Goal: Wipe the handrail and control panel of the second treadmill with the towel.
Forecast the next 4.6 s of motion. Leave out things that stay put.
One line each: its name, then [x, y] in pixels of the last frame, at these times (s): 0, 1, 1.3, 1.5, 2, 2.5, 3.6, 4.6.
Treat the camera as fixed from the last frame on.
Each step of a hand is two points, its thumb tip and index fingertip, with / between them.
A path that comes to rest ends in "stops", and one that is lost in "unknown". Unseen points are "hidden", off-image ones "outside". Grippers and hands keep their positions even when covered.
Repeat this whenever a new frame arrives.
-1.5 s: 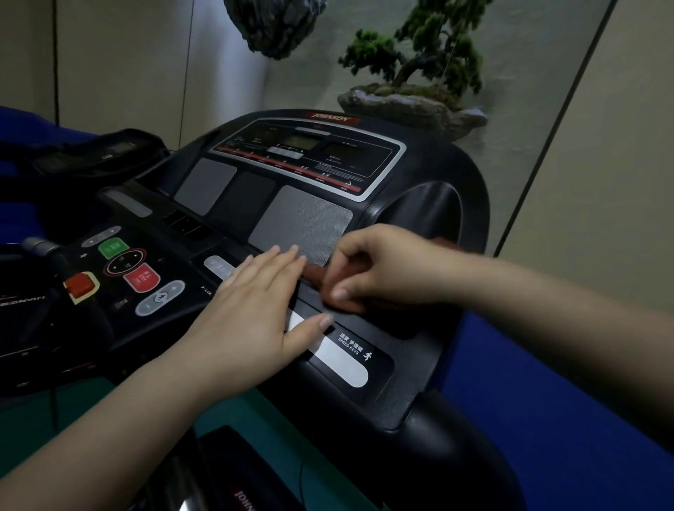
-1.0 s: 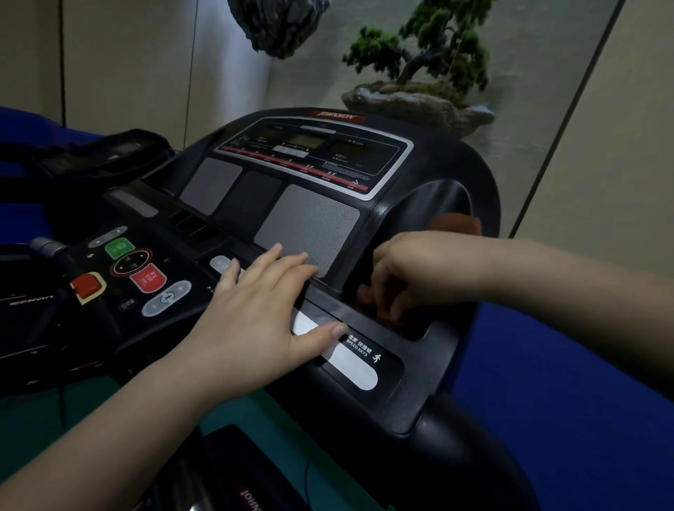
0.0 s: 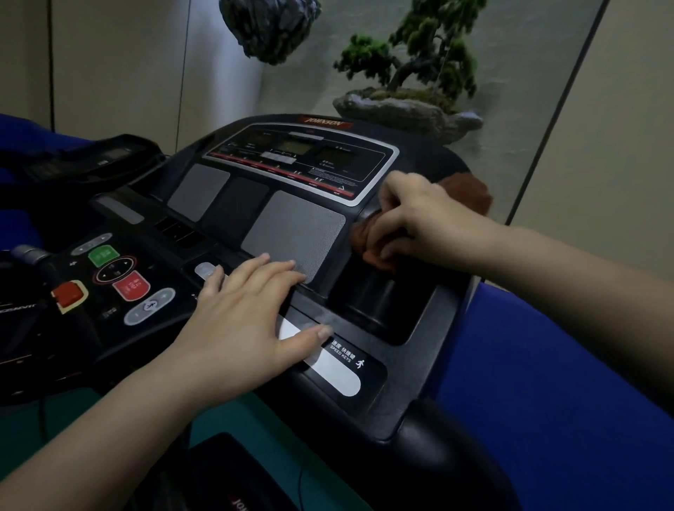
reddish-brown towel: [371, 238] [393, 199] [360, 237] [413, 185] [370, 301] [395, 325] [390, 322] outside
left hand: [332, 326]/[313, 269] [345, 316]/[320, 265] [344, 317]/[321, 267] [343, 317]/[321, 270] [342, 317]/[324, 276] [342, 318]/[324, 282] [341, 318]/[322, 287] [391, 483]/[384, 380]
right hand: [379, 259]/[367, 244] [394, 190]/[384, 176] [366, 254]/[349, 233] [420, 188]/[412, 170] [372, 303]/[357, 290] [375, 322]/[382, 318] [378, 357]/[376, 323] outside/[600, 489]

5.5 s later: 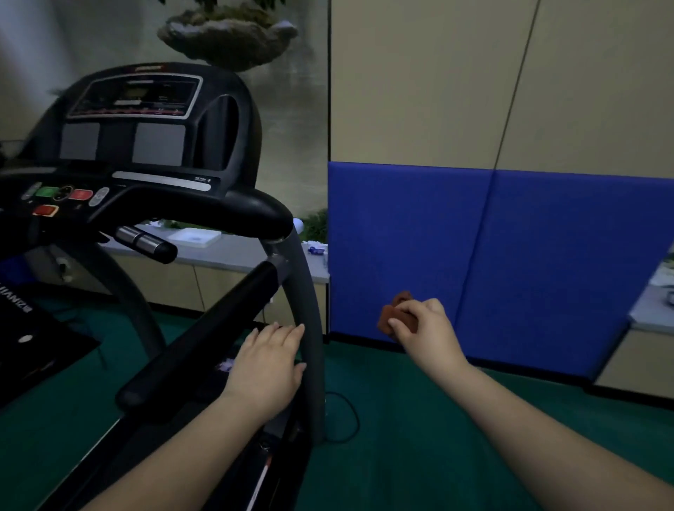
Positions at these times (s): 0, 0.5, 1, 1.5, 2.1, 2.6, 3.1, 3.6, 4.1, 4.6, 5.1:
reddish-brown towel: [396, 316] [401, 433] outside hidden hidden hidden hidden hidden hidden hidden hidden
left hand: [307, 358]/[302, 316] [273, 508]/[268, 440] outside unknown
right hand: [392, 320]/[394, 309] [393, 441]/[400, 416] outside unknown

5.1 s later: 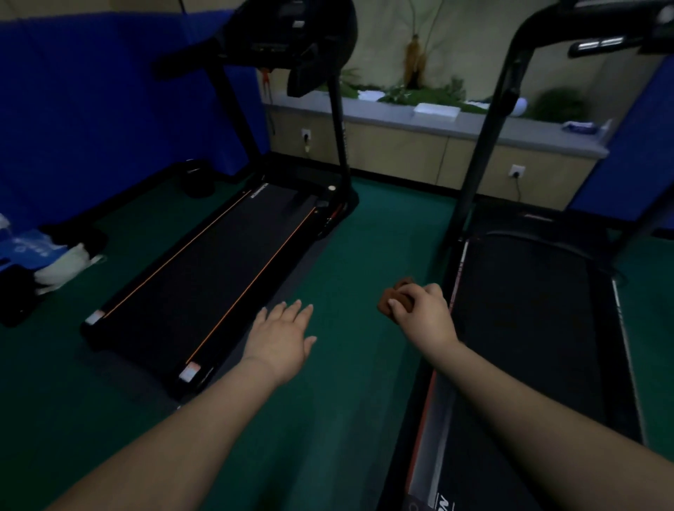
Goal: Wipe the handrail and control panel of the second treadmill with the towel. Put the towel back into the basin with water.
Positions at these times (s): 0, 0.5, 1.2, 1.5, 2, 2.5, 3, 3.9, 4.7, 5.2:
reddish-brown towel: [395, 298] [412, 226] [431, 147] [434, 124] [442, 101] [447, 89] [447, 79] [457, 69] [460, 73] [452, 91]
left hand: [315, 330]/[311, 297] [347, 230]/[346, 208] [383, 151]/[384, 138] [386, 131]/[387, 120] [402, 109]/[402, 100] [408, 93]/[407, 86] [412, 83]/[413, 77] [430, 73]/[430, 70] [436, 78]/[437, 76] [434, 94]/[435, 91]
right hand: [392, 301]/[397, 291] [411, 227]/[417, 224] [430, 148]/[434, 147] [433, 124]/[437, 124] [441, 101]/[443, 101] [446, 88]/[449, 89] [446, 78]/[450, 80] [457, 67]/[458, 69] [460, 71]/[461, 72] [453, 87]/[454, 88]

